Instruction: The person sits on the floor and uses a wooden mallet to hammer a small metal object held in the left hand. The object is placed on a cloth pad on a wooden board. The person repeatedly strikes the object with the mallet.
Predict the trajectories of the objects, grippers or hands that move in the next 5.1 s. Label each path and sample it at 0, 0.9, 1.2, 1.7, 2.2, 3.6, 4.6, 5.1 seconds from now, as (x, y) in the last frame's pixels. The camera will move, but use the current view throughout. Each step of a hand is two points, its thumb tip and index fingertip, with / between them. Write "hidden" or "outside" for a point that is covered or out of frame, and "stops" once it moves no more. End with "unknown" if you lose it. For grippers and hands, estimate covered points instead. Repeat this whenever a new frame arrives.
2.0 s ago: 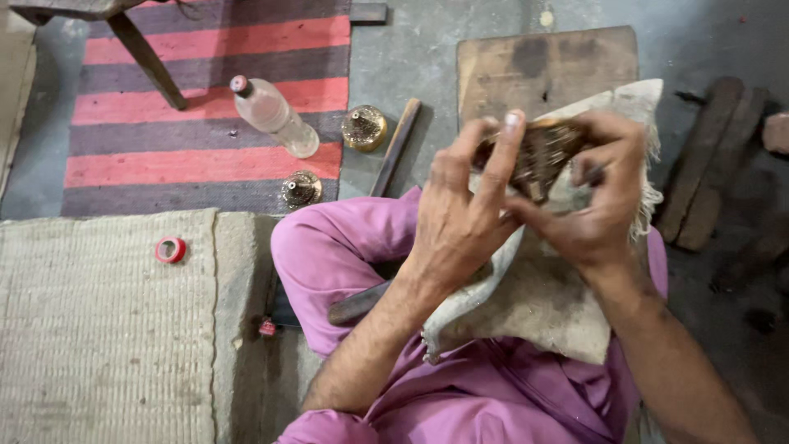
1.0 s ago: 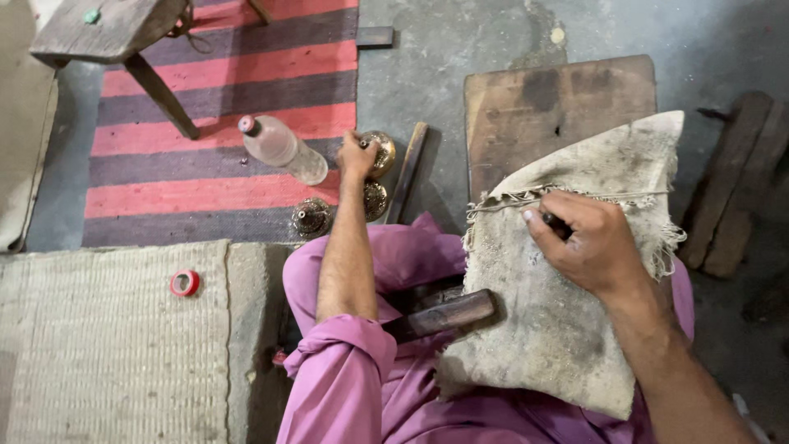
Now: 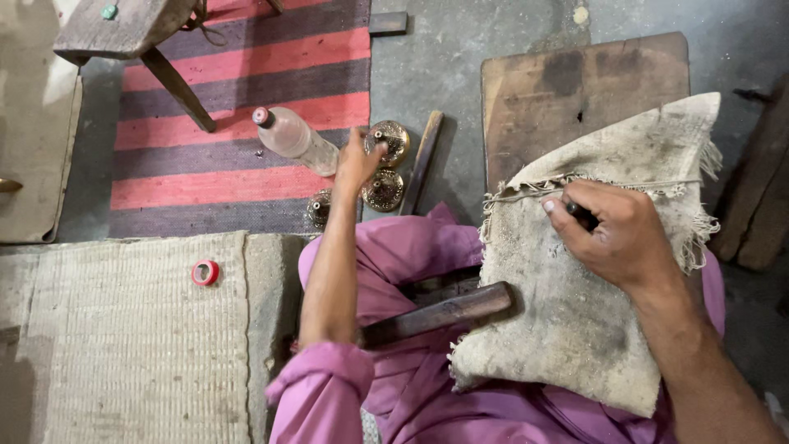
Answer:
engraved brass cone: (320, 207) (320, 207) (333, 206) (327, 206) (317, 203) (598, 222) (586, 209) (586, 209)
small dark metal chisel: (579, 215) (643, 193) (610, 202) (629, 186) (634, 179) (617, 140) (647, 133) (691, 141)
thin metal holding wire: (598, 186) (598, 186) (598, 186) (598, 186) (598, 186) hidden (592, 179) (614, 180)
left hand: (390, 140)/(365, 126) (387, 170)/(370, 152) (341, 194)/(331, 182) (342, 210)/(318, 184) (317, 181)/(302, 170) (584, 186)/(583, 158) (521, 156)/(521, 146) (524, 170)/(533, 156)
right hand: (551, 201)/(566, 222) (618, 164)/(620, 196) (590, 187)/(603, 193) (615, 178)/(627, 177) (612, 164)/(625, 166) (593, 146)/(595, 139) (614, 143)/(612, 153) (661, 117)/(654, 138)

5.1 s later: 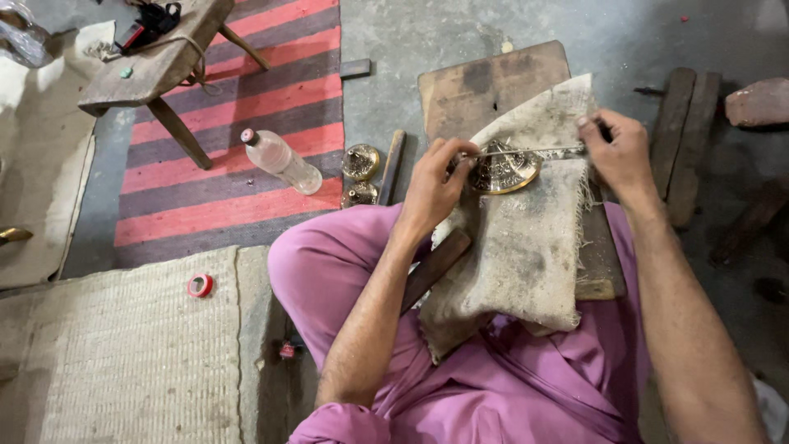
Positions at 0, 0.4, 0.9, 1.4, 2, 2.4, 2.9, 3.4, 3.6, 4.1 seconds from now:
engraved brass cone: (360, 160) (360, 160) (360, 160) (362, 164) (358, 162) (356, 159) (361, 204) (361, 208) (361, 208) hidden
engraved brass cone: hidden hidden hidden hidden hidden hidden (361, 168) (359, 168) (353, 192) (359, 206)
thin metal holding wire: (528, 150) (534, 150) (512, 163) stops
left hand: (469, 162)/(473, 149) (468, 165)/(476, 153) (359, 169)/(358, 155) (370, 143)/(351, 142) (358, 139)/(346, 138) (344, 135)/(336, 132) (366, 180)/(351, 179) (357, 151)/(341, 150) (362, 180)/(348, 169) (373, 155)/(354, 139)
right hand: (575, 112)/(575, 131) (590, 103)/(572, 109) (559, 149)/(546, 143) (582, 198)/(571, 193) (580, 199)/(570, 194) (584, 203)/(574, 198) (578, 198)/(570, 194) (580, 197)/(571, 195) (579, 198)/(570, 195) (584, 204)/(575, 202)

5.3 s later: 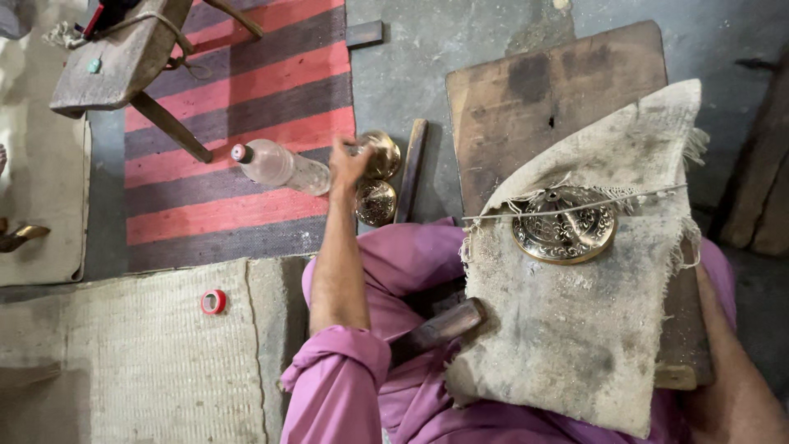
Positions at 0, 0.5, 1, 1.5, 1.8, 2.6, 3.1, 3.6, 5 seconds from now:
engraved brass cone: (377, 154) (377, 200) (379, 203) (379, 203) hidden hidden hidden hidden hidden
engraved brass cone: hidden (382, 157) (383, 156) (356, 172) (380, 199) (369, 204) stops
dark wooden mallet: (428, 333) (428, 333) (428, 333) (428, 333) (428, 333) (428, 333) (430, 318) (416, 264) (397, 226)
small dark metal chisel: hidden hidden hidden hidden hidden (633, 171) (573, 193) (574, 190) (566, 185)
left hand: (382, 133)/(355, 125) (390, 195)/(374, 174) (400, 138)/(360, 123) (367, 164)/(343, 146) (392, 175)/(376, 148) (563, 212)/(544, 149) (437, 347)/(431, 308) (460, 276)/(450, 220) (445, 210)/(446, 144)
right hand: (640, 199)/(629, 197) (634, 196)/(625, 195) (639, 194)/(630, 194) (632, 171)/(624, 173) (689, 152)/(680, 154) (614, 186)/(620, 161) (560, 205)/(565, 174) stops

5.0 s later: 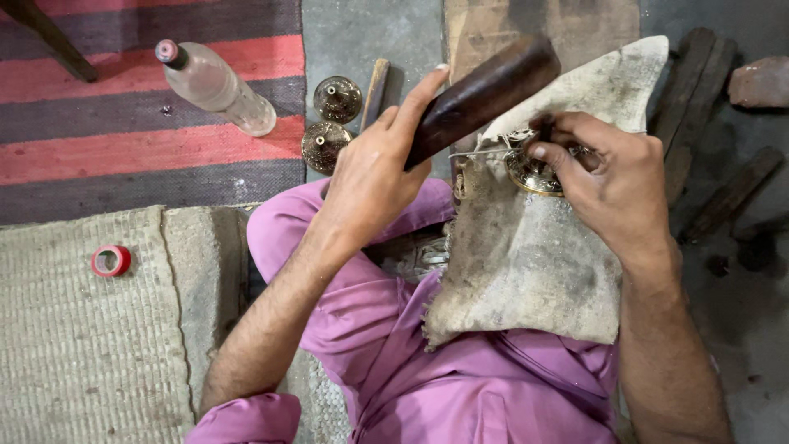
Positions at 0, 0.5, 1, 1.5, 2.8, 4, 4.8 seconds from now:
dark wooden mallet: (454, 113) (457, 113) (459, 117) (466, 114) (481, 128) (480, 110) (481, 137)
small dark metal chisel: (540, 131) (541, 130) (540, 131) (538, 133) (530, 135) (523, 141) (519, 142)
left hand: (420, 152)/(440, 71) (419, 152)/(438, 68) (420, 158)/(437, 76) (422, 159)/(438, 79) (414, 167)/(443, 92) (406, 170)/(427, 91) (407, 181)/(422, 100)
right hand: (537, 148)/(541, 123) (538, 148)/(542, 127) (536, 151)/(539, 128) (544, 147)/(539, 124) (531, 154)/(530, 130) (530, 156)/(524, 132) (531, 159)/(524, 138)

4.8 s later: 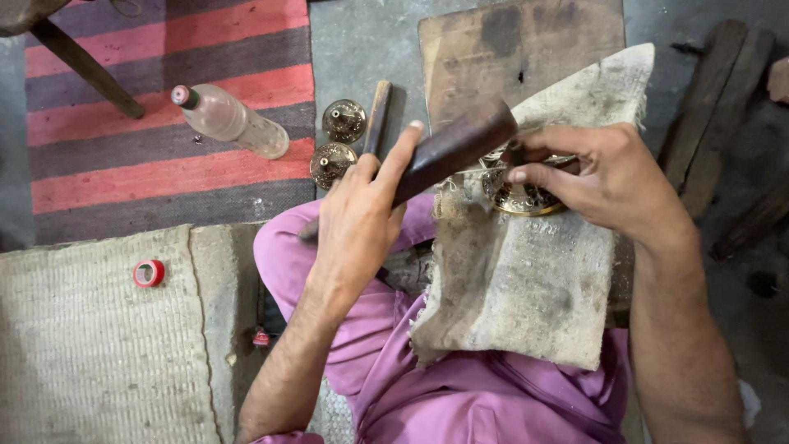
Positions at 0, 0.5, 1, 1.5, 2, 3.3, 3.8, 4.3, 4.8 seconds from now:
engraved brass cone: (530, 185) (530, 185) (530, 185) (530, 185) (530, 185) (530, 185) (530, 185) (530, 185) (536, 168)
dark wooden mallet: (425, 166) (422, 168) (422, 167) (428, 163) (427, 160) (430, 156) (403, 199) (372, 284) (372, 284)
small dark metal chisel: (513, 157) (513, 156) (511, 156) (512, 155) (512, 154) (516, 158) (618, 86) (625, 69) (623, 65)
left hand: (401, 199)/(409, 122) (394, 203)/(408, 128) (394, 201)/(407, 126) (400, 197)/(413, 122) (393, 192)/(409, 124) (397, 175)/(415, 108) (393, 234)/(393, 165) (489, 231)/(441, 149) (539, 206)/(532, 112)
right hand: (526, 173)/(518, 153) (526, 174)/(514, 153) (521, 177)/(513, 156) (523, 173)/(509, 151) (524, 175)/(514, 157) (528, 174)/(513, 155) (614, 76)/(608, 80) (626, 59)/(624, 58) (625, 52)/(625, 46)

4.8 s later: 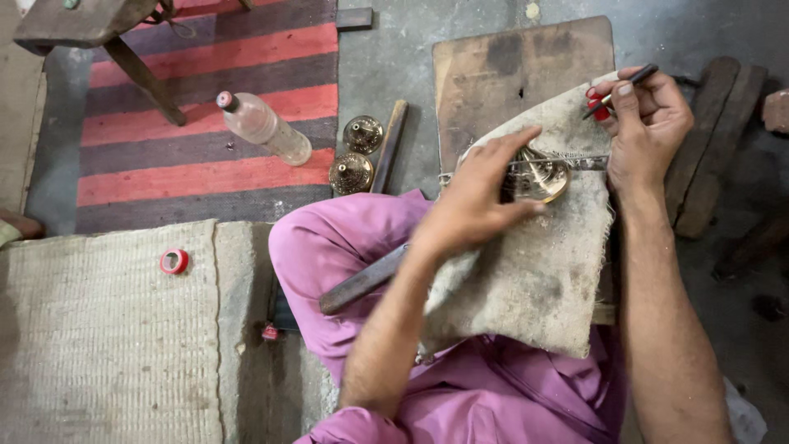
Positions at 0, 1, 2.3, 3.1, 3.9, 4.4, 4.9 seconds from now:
engraved brass cone: (535, 176) (534, 178) (521, 184) stops
dark wooden mallet: (376, 274) (376, 274) (420, 162) (417, 133) (429, 145) (425, 156) (423, 157)
small dark metal chisel: (620, 91) (639, 91) (540, 148) (538, 150) (531, 153) stops
left hand: (540, 215)/(534, 128) (560, 215)/(523, 122) (429, 199)/(423, 151) (422, 177)/(420, 103) (421, 185)/(438, 118) stops
right hand: (621, 79)/(622, 75) (640, 76)/(648, 68) (542, 160)/(536, 135) (537, 164)/(537, 140) (530, 171)/(534, 149) (528, 170)/(531, 140) (533, 171)/(536, 147)

